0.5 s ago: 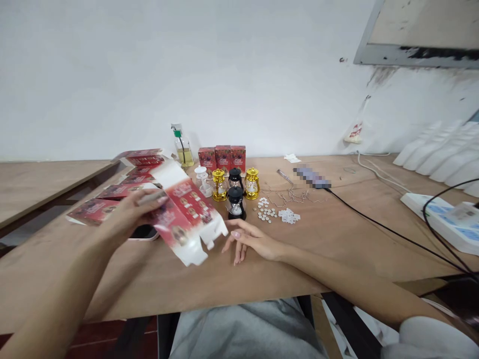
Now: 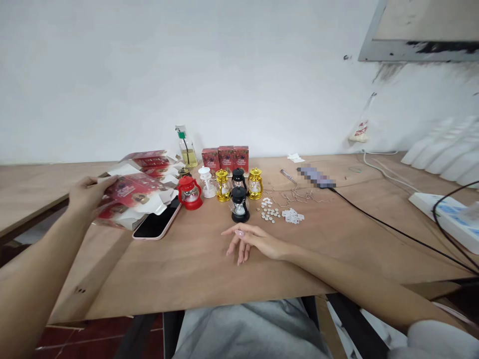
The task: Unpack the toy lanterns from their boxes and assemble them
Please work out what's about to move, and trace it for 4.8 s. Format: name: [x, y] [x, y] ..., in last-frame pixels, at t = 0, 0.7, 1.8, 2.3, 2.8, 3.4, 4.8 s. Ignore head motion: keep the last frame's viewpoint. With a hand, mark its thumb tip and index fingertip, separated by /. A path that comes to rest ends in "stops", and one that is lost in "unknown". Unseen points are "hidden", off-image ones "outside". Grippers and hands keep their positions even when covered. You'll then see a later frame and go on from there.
red Christmas lantern box: [175, 203] [161, 191] [212, 238] [171, 187] [149, 159] [144, 161] [144, 161]
black toy lantern: [239, 205] [239, 205] [239, 205] [239, 205] [239, 205] [239, 205] [242, 217]
right hand: [234, 231]/[223, 237] [231, 246]/[224, 230] [227, 265]/[222, 234] [228, 262]/[222, 239] [230, 255]/[226, 241] [243, 224]/[248, 197] [248, 218]/[244, 207]

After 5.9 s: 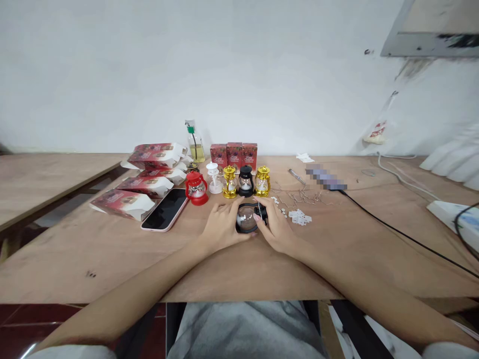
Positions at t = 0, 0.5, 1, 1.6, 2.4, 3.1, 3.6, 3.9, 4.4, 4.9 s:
black toy lantern: [249, 217] [249, 218] [245, 215] [244, 227] [244, 227] [253, 230] stops
thin wire lantern handle: [260, 209] hidden hidden hidden hidden [252, 213] [251, 205] [251, 207] stops
left hand: [255, 234]/[246, 200] [253, 232]/[244, 205] [253, 226]/[238, 206] [257, 238]/[252, 214] [253, 236]/[250, 215] [258, 245]/[258, 221] [257, 240]/[252, 215] [256, 240]/[252, 219] stops
right hand: [256, 217]/[253, 199] [255, 218]/[250, 200] [259, 214]/[254, 194] [259, 227]/[247, 215] [261, 232]/[246, 221] [259, 205]/[252, 208] [269, 206]/[255, 203] [253, 236]/[252, 202] [254, 226]/[258, 198] [254, 232]/[258, 206]

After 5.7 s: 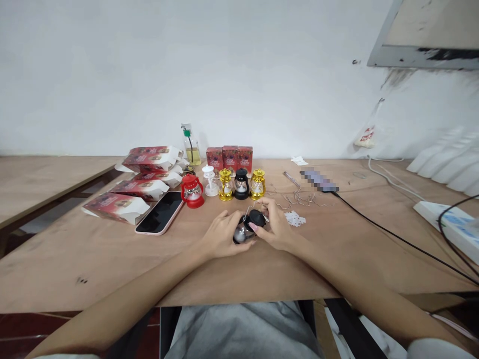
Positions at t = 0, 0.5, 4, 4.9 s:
black toy lantern: [248, 226] [248, 227] [225, 221] [236, 218]
right hand: [250, 225]/[257, 204] [250, 225]/[253, 206] [283, 184]/[278, 184] [251, 218]/[255, 218]

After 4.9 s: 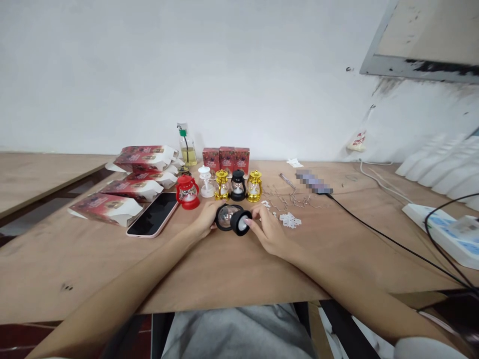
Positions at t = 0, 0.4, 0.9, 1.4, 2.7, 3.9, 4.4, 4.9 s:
black toy lantern: [232, 219] [232, 218] [232, 215] [243, 211] [227, 203] [229, 204] stops
left hand: [230, 201]/[226, 211] [228, 200]/[226, 209] [224, 196]/[224, 207] [235, 203]/[233, 206] [216, 197]/[215, 201] [219, 198]/[217, 202] stops
right hand: [248, 220]/[252, 220] [248, 221]/[249, 223] [252, 215]/[251, 222] [264, 204]/[264, 212] [270, 201]/[269, 206] [260, 207]/[260, 215] [262, 205]/[261, 214] [270, 199]/[270, 210]

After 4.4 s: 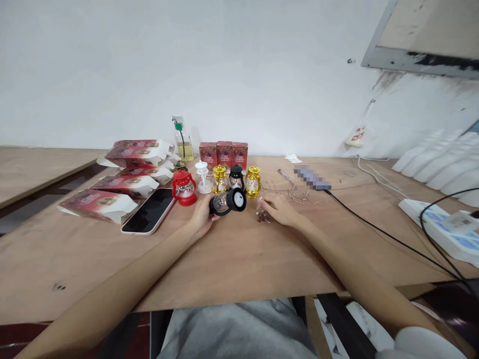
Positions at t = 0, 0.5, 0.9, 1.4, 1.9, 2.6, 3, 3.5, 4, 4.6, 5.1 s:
black toy lantern: [228, 202] [228, 203] [228, 203] [229, 204] [232, 209] [234, 210] [234, 211] stops
left hand: [219, 194]/[217, 199] [219, 194]/[217, 200] [220, 195]/[217, 199] [220, 195]/[218, 201] [223, 197]/[223, 203] [228, 199]/[227, 206] [228, 199]/[227, 206] [228, 201]/[226, 207] [230, 201]/[226, 209] [229, 202]/[229, 210] [229, 202]/[229, 211]
right hand: [260, 201]/[259, 210] [268, 195]/[269, 206] [266, 198]/[268, 208] [261, 198]/[260, 204] [241, 236]/[246, 208] [241, 229]/[247, 209] [241, 229]/[247, 209] [241, 230]/[248, 211] [241, 230]/[251, 215] [242, 224]/[250, 206] [242, 229]/[252, 211]

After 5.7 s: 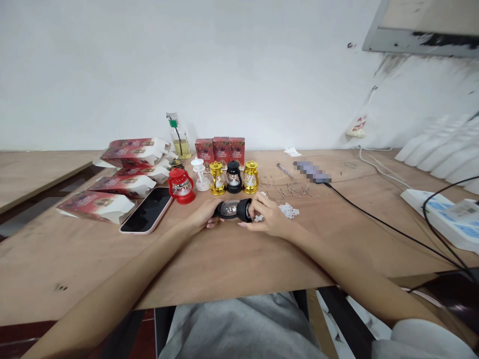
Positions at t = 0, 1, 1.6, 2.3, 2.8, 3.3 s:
black toy lantern: [234, 210] [221, 188] [224, 191] [232, 206] stops
left hand: [227, 199]/[227, 208] [209, 192]/[213, 196] [213, 191]/[215, 197] [224, 195]/[223, 203] stops
right hand: [241, 225]/[252, 216] [234, 270]/[247, 258] [259, 202]/[269, 206] [242, 229]/[247, 204] [241, 223]/[246, 210] [242, 224]/[250, 212]

